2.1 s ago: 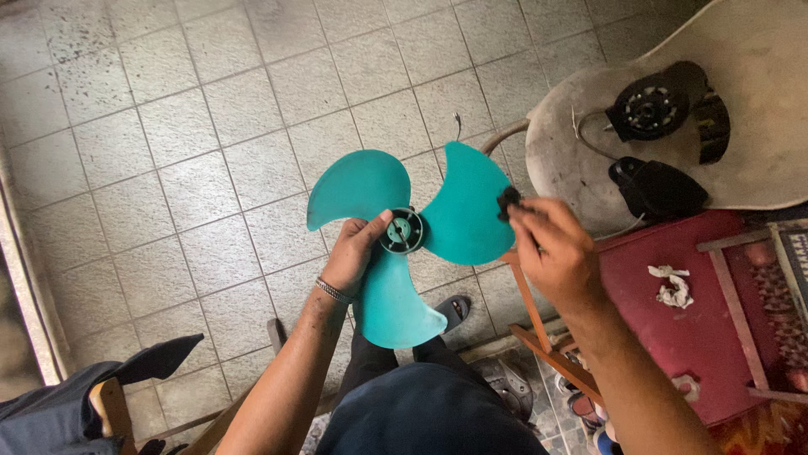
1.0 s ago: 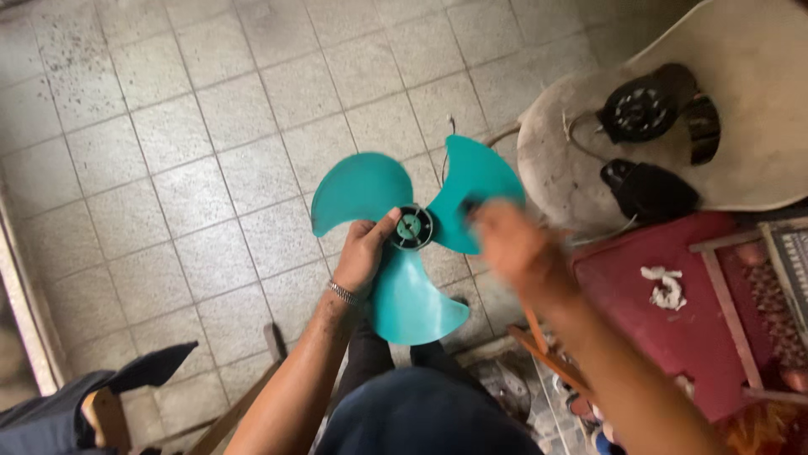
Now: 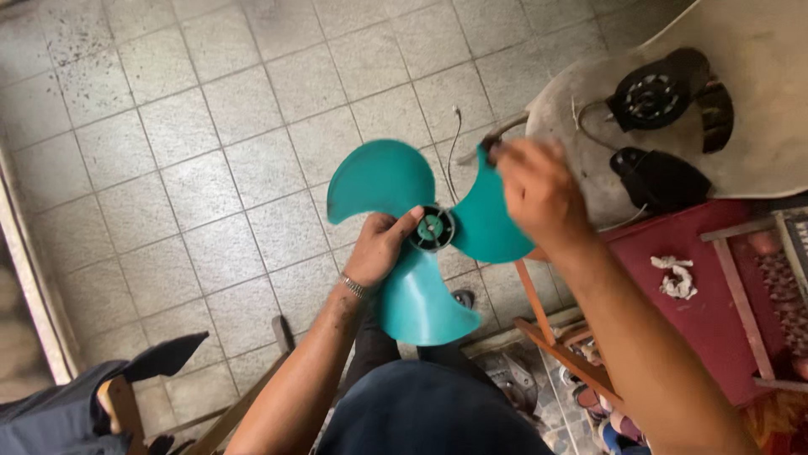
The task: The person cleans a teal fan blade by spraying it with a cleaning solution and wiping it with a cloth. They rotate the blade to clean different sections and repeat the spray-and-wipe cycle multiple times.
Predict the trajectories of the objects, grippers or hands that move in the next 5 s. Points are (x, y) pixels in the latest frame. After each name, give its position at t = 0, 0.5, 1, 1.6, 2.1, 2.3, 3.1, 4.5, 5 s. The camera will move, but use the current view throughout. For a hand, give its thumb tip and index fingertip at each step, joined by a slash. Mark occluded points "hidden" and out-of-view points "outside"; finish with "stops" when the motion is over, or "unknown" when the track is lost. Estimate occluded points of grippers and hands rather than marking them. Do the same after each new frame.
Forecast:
teal three-bladed fan propeller: (432, 229) (422, 218) (414, 211) (403, 208) (404, 215) (416, 214) (420, 214) (430, 220) (420, 212)
small black cloth: (491, 149) (462, 185) (477, 223) (486, 214) (508, 197) (507, 151) (502, 156) (497, 131) (507, 135)
left hand: (415, 214)/(412, 246) (407, 202)/(414, 221) (396, 197)/(409, 214) (385, 195)/(401, 210) (387, 199)/(400, 208) (400, 201)/(409, 225) (406, 200)/(413, 222) (416, 205)/(405, 233) (406, 196)/(415, 219)
right hand: (513, 167)/(499, 156) (478, 213)/(463, 195) (493, 249)/(478, 228) (501, 242)/(492, 227) (511, 216)/(508, 201) (516, 169)/(511, 154) (514, 177)/(513, 157) (508, 154)/(506, 137) (518, 159)/(515, 143)

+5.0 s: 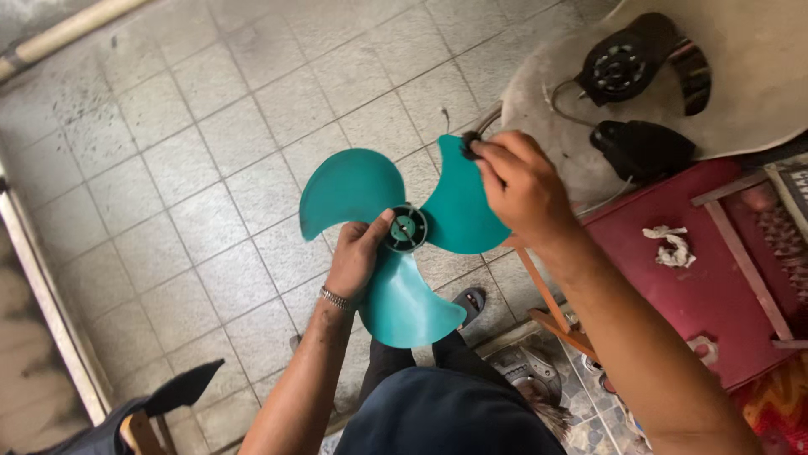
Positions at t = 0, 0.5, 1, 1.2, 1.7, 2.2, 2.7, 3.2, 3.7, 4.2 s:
teal three-bladed fan propeller: (403, 229) (394, 208) (393, 217) (396, 221) (397, 227) (411, 235) (411, 230) (385, 242) (384, 191) (349, 197)
small black cloth: (471, 145) (449, 213) (435, 220) (465, 189) (506, 164) (377, 245) (434, 206) (437, 274) (401, 278) (443, 276)
left hand: (387, 215)/(399, 235) (374, 199)/(388, 211) (372, 208)/(389, 217) (377, 211)/(390, 224) (379, 219)/(395, 234) (395, 224)/(408, 239) (397, 220)/(396, 250) (376, 229)/(370, 233) (356, 262)/(357, 236) (337, 206)/(353, 214)
right hand: (485, 166)/(479, 151) (461, 236)/(453, 217) (462, 227)/(454, 214) (489, 207)/(485, 190) (541, 167)/(546, 139) (437, 233)/(435, 229) (476, 190)/(476, 186) (469, 240)/(464, 237) (452, 248)/(449, 245) (481, 279)/(477, 260)

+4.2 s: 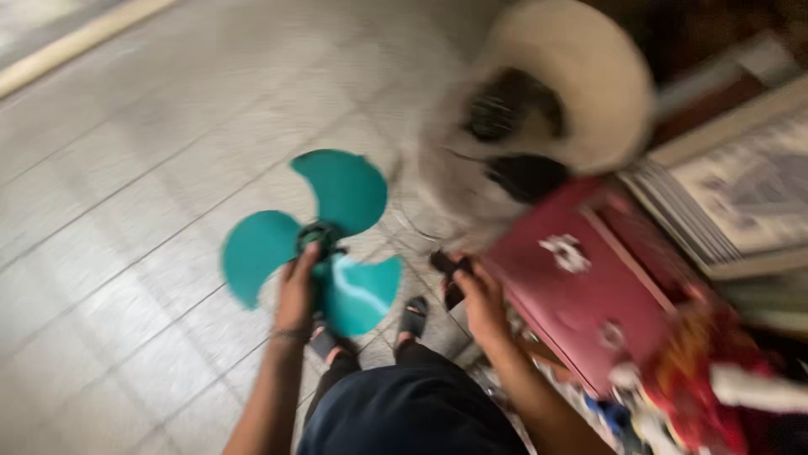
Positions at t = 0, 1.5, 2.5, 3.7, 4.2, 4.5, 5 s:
teal three-bladed fan propeller: (318, 240) (670, 364) (442, 332) (423, 353) (420, 353) (418, 350) (411, 348)
small black cloth: (449, 273) (756, 328) stops
white spray bottle: (755, 388) outside (603, 396) (551, 354) (553, 360) (545, 376) (560, 357)
left hand: (311, 251)/(326, 256) (687, 367)/(655, 357) (432, 331)/(441, 336) (406, 357)/(418, 348) (403, 358)/(414, 346) (401, 356)/(411, 346) (395, 356)/(400, 344)
right hand: (465, 275)/(456, 261) outside (525, 335)/(523, 332) (473, 313)/(476, 302) (476, 324)/(477, 313) (472, 351)/(479, 339) (486, 325)/(488, 312)

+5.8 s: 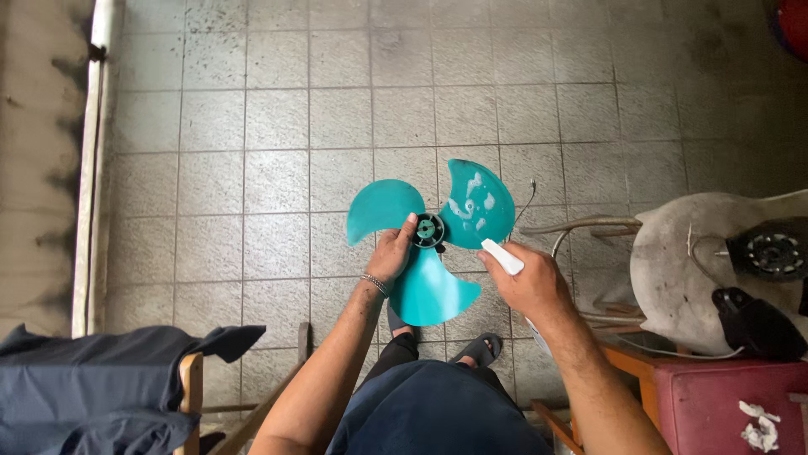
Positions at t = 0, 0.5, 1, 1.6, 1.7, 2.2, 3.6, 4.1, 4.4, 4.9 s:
teal three-bladed fan propeller: (427, 230) (457, 229) (578, 339) (625, 424) (617, 421) (547, 288) (502, 238) stops
small black cloth: (759, 445) (759, 445) (759, 445) (759, 445) (759, 445) (759, 445) (575, 210) (550, 216) (545, 209) (554, 184)
white spray bottle: (525, 291) (543, 311) outside outside outside outside hidden hidden hidden hidden
left hand: (412, 217)/(420, 236) (447, 208)/(442, 230) (593, 318)/(565, 335) (652, 416)/(616, 419) (640, 408)/(609, 412) (551, 271)/(539, 293) (502, 230)/(500, 235) (498, 232)/(495, 234) stops
right hand: (482, 257)/(491, 256) (513, 259)/(522, 250) outside outside outside (694, 449)/outside (567, 221)/(567, 209) (553, 224)/(552, 219) (547, 217)/(547, 212) (542, 203)/(541, 200)

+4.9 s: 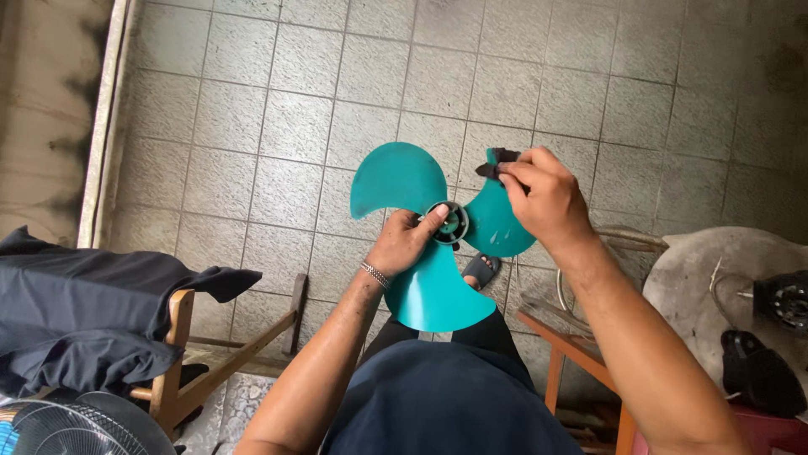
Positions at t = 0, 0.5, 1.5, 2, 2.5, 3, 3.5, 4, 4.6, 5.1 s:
teal three-bladed fan propeller: (446, 222) (432, 208) (431, 201) (433, 209) (439, 213) (438, 218) (428, 218) (421, 222) (432, 214) (447, 211)
small black cloth: (499, 163) (460, 193) (496, 202) (473, 199) (498, 149) (477, 190) (496, 139) (505, 148) (523, 160) (521, 165)
left hand: (442, 213)/(445, 220) (422, 198)/(432, 202) (419, 190)/(435, 198) (420, 194)/(436, 204) (428, 204)/(438, 214) (432, 207)/(434, 226) (427, 212)/(434, 208) (414, 210)/(426, 203) (448, 236)/(427, 182) (465, 219)/(477, 187)
right hand: (494, 185)/(494, 182) (461, 218)/(459, 202) (490, 228)/(489, 212) (499, 211)/(493, 201) (499, 186)/(498, 179) (499, 197)/(496, 191) (507, 169)/(506, 152) (507, 157)/(507, 137) (523, 168)/(518, 156) (528, 195)/(530, 170)

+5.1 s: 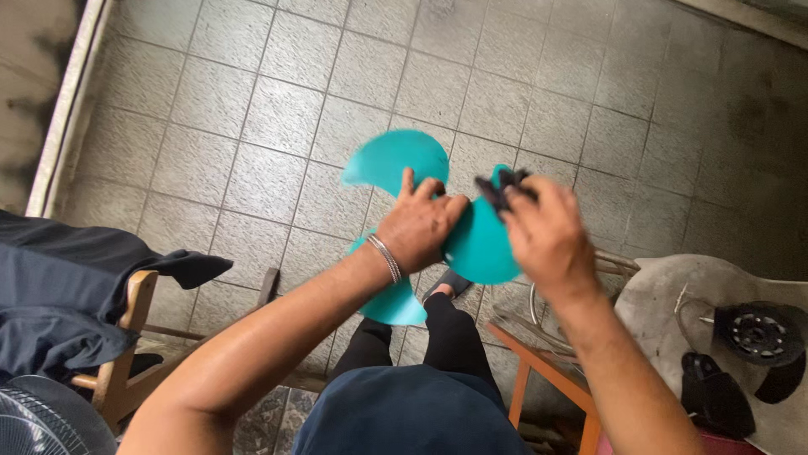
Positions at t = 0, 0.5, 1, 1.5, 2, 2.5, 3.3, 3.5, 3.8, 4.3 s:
teal three-bladed fan propeller: (427, 227) (422, 223) (420, 222) (415, 222) (407, 217) (415, 218) (414, 209) (409, 212) (408, 213) (423, 219)
small black cloth: (504, 188) (478, 206) (465, 208) (513, 231) (500, 219) (502, 175) (510, 182) (503, 200) (506, 205) (490, 184)
left hand: (444, 237)/(458, 205) (440, 222)/(448, 212) (440, 222)/(447, 214) (430, 230)/(457, 202) (426, 229)/(451, 195) (430, 233)/(453, 189) (433, 216)/(443, 168) (430, 221)/(437, 170) (428, 225)/(437, 173) (440, 218)/(451, 185)
right hand: (508, 219)/(512, 194) (502, 215)/(496, 203) (497, 217)/(489, 209) (522, 237)/(519, 218) (513, 224)/(508, 206) (520, 201)/(515, 184) (515, 220)/(509, 207) (521, 215)/(516, 207) (529, 216)/(521, 198) (495, 212)/(488, 202)

